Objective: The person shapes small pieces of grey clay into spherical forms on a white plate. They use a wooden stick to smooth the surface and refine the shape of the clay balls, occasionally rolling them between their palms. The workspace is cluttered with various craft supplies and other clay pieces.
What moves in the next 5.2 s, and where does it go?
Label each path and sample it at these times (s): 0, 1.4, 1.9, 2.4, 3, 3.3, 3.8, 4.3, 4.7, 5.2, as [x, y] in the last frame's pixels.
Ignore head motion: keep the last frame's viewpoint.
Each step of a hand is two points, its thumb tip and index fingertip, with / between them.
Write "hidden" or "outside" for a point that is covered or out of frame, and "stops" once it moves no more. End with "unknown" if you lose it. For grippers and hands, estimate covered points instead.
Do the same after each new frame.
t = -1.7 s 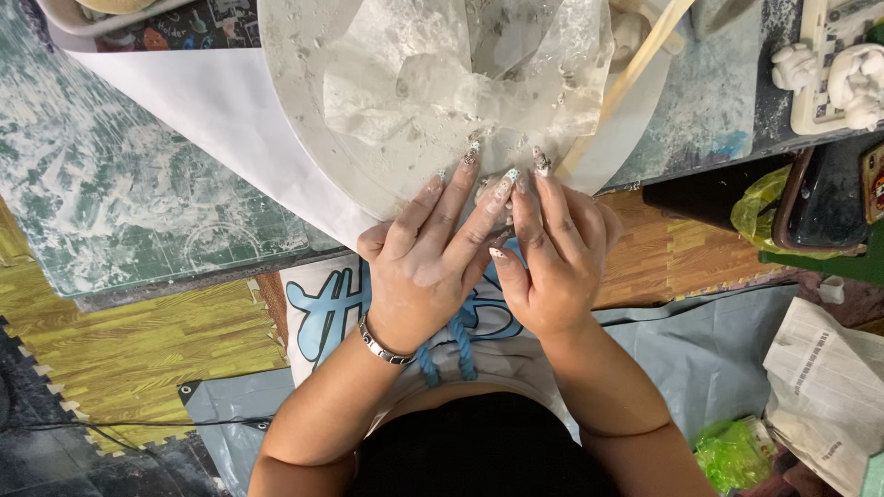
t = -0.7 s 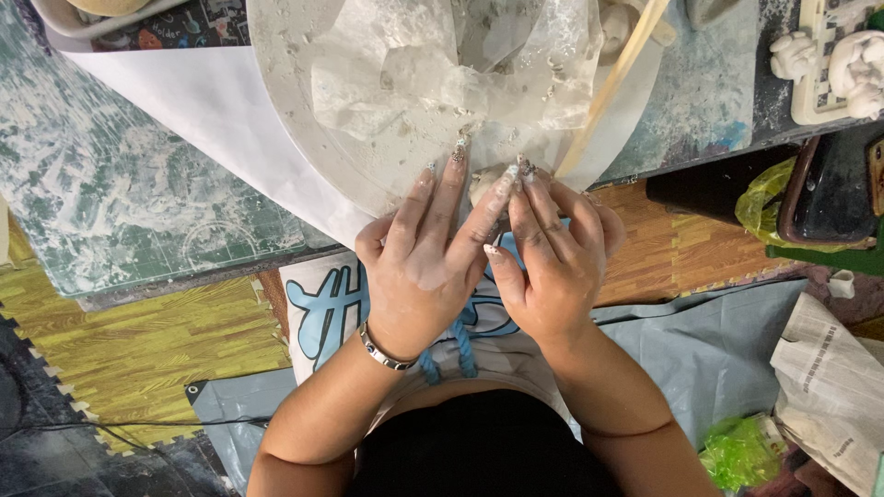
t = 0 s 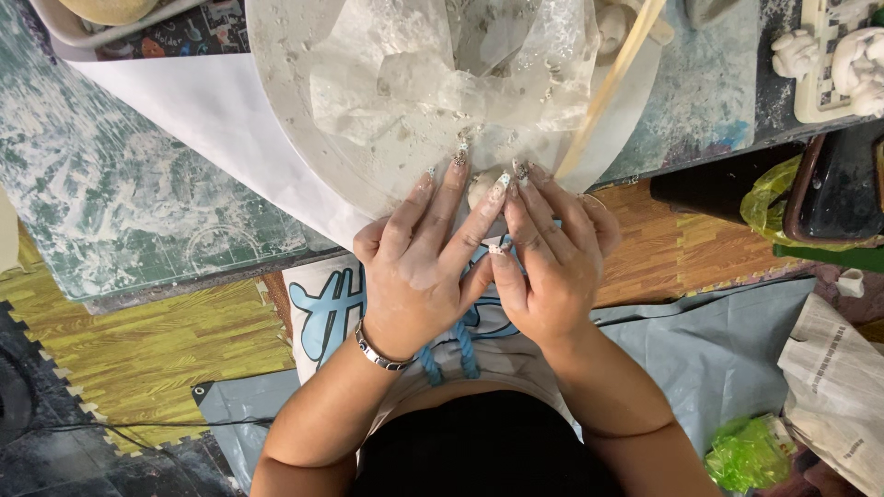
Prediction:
wooden sculpting tool: [612, 80] [612, 80] [612, 80] [612, 80] [612, 80] [612, 80] [574, 171] [597, 128] [654, 134] hidden
grey clay ball with carved face: [486, 191] [440, 194] [451, 195] [454, 199] [451, 204] [409, 196] stops
left hand: [501, 247]/[495, 185] [466, 214]/[416, 151] [475, 215]/[422, 151] [481, 208]/[431, 151] [479, 206]/[431, 152] [455, 217]/[407, 143] [442, 208]/[384, 108] [438, 201]/[385, 106] [433, 207]/[381, 115] [433, 232]/[380, 122]
right hand: [495, 240]/[510, 185] [449, 205]/[440, 188] [466, 193]/[470, 156] [459, 204]/[471, 188] [459, 201]/[462, 181] [603, 158]/[664, 111] [566, 164]/[650, 81] [623, 116]/[664, 84] [680, 88]/[789, 29] unknown

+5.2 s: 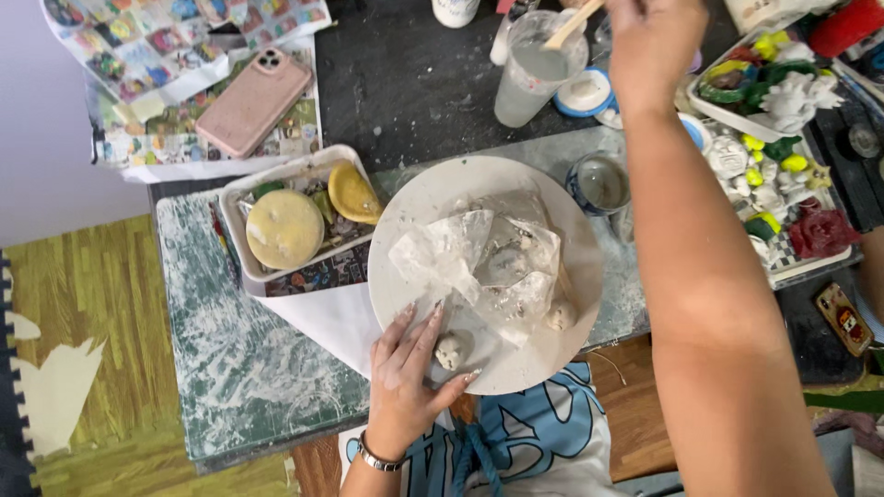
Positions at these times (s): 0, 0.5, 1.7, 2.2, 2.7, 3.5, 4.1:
wooden sculpting tool: [580, 18] [603, 228] [536, 332] [530, 336] [535, 336] stops
right hand: outside [689, 225]/[687, 218] [597, 300]/[596, 302] [590, 303]/[592, 308] [597, 304]/[597, 308] stops

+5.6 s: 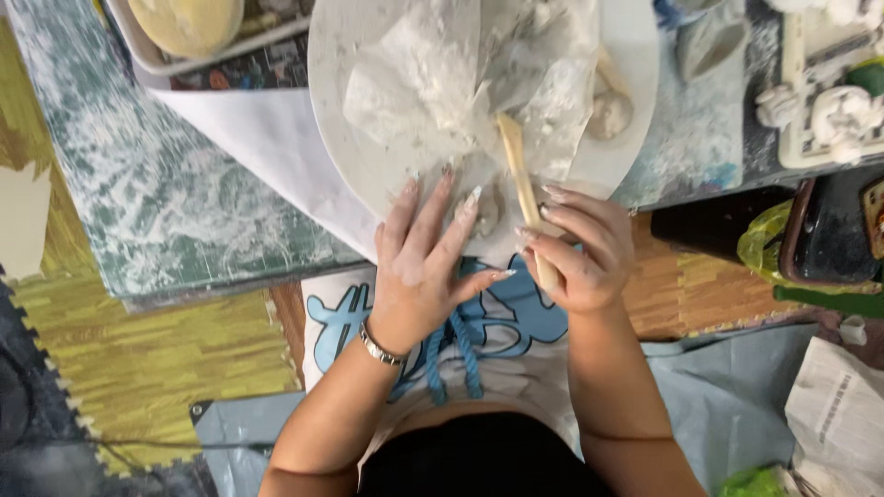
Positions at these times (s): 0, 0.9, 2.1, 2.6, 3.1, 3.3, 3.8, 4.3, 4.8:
wooden sculpting tool: [526, 202] [531, 143] [531, 143] [589, 167] [635, 186] [652, 193] [568, 218] [570, 224] [588, 223]
left hand: [500, 274]/[468, 200] [480, 257]/[456, 193] [475, 297]/[406, 176] [472, 275]/[418, 179] [461, 265]/[412, 175] [469, 265]/[427, 176] [475, 267]/[429, 179] [479, 269]/[428, 180] [479, 274]/[411, 176]
right hand: [520, 238]/[532, 234] [471, 271]/[486, 191] [521, 230]/[497, 212] outside outside [722, 185]/[730, 165] [624, 200]/[624, 190] [632, 204]/[628, 195] [649, 208]/[647, 196]

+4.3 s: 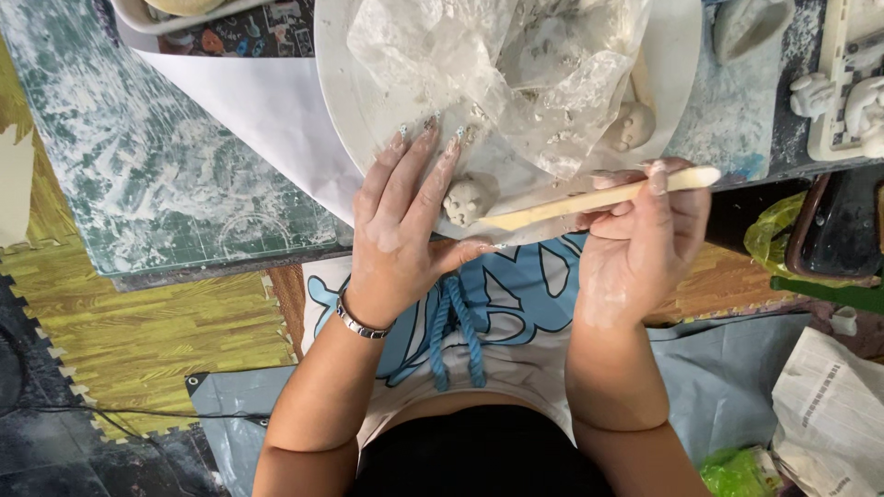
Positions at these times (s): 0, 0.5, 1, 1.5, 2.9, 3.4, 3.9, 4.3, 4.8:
wooden sculpting tool: [598, 200] [617, 199] [655, 192] [781, 224] [713, 96] [616, 93] [506, 257] [533, 260] [495, 294]
round white turntable plate: [507, 90] [507, 90] [508, 91] [501, 67] [507, 52] [521, 49] [517, 102] [497, 108] [497, 108]
left hand: [497, 244]/[448, 148] [496, 249]/[430, 143] [520, 281]/[439, 169] [518, 262]/[514, 224] [400, 277]/[397, 226] [507, 313]/[443, 214] [441, 244]/[354, 156] [424, 257]/[344, 169] [453, 279]/[388, 206]
right hand: [663, 181]/[659, 171] [680, 186]/[678, 173] [725, 189]/[722, 177] [841, 265]/[846, 246] [691, 161]/[705, 179] [605, 156]/[647, 174] [518, 299]/[528, 316] [550, 298]/[571, 307] [515, 333]/[521, 342]

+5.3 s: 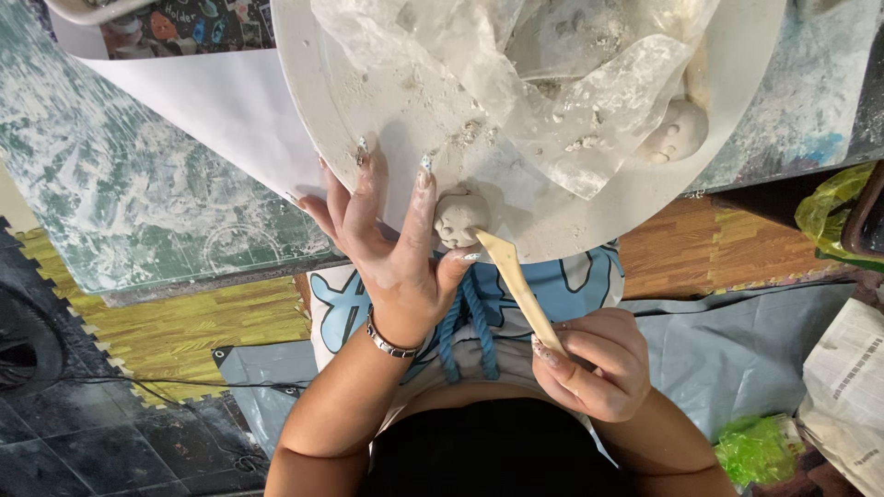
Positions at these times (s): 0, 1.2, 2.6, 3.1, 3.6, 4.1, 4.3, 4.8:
wooden sculpting tool: [525, 300] [532, 156] stops
round white turntable plate: [526, 94] [526, 94] [526, 94] [526, 94] [507, 68] [512, 77] stops
grey clay ball with carved face: [461, 218] [461, 218] [456, 213] [460, 215] [533, 220] [548, 219] stops
left hand: [471, 262]/[431, 171] [483, 255]/[431, 179] [486, 245]/[416, 158] [493, 251]/[423, 161] [542, 288]/[488, 208] [546, 278]/[506, 213] [542, 278]/[506, 214] [534, 270]/[508, 216]
right hand: [540, 331]/[547, 351] [464, 270]/[470, 197] [468, 226]/[467, 206] [471, 233]/[472, 199] [561, 238]/[567, 200] [540, 220]/[564, 210] [569, 242]/[582, 207] [547, 233]/[557, 209]

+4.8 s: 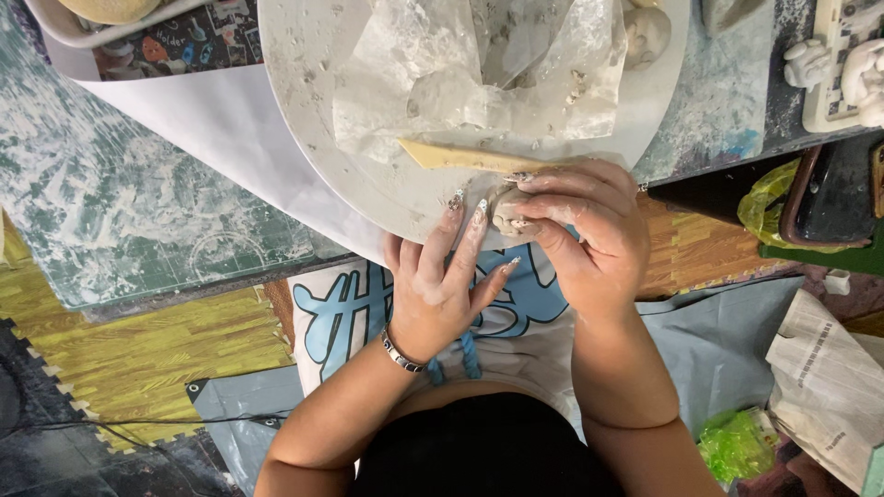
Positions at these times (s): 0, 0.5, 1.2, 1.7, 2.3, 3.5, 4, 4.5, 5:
wooden sculpting tool: [493, 162] [493, 162] [493, 162] [493, 162] [493, 162] [754, 127] [742, 187] [730, 246] [718, 303]
round white turntable plate: [472, 90] [472, 90] [472, 90] [472, 90] [469, 74] [504, 30] [526, 10] [489, 43] [505, 71]
grey clay ball with carved face: [514, 211] [511, 210] [514, 211] [519, 205] [528, 204] [635, 195] stops
left hand: [507, 266]/[480, 214] [504, 263]/[480, 214] [499, 257]/[485, 212] [493, 257]/[487, 213] [497, 264]/[499, 217] [498, 275]/[484, 213] [547, 304]/[544, 244] [553, 263]/[549, 195] [552, 245]/[534, 151]
right hand: [515, 223]/[522, 201] [507, 215]/[526, 199] [516, 215]/[530, 206] [519, 234]/[544, 183] [507, 234]/[555, 182] outside unknown

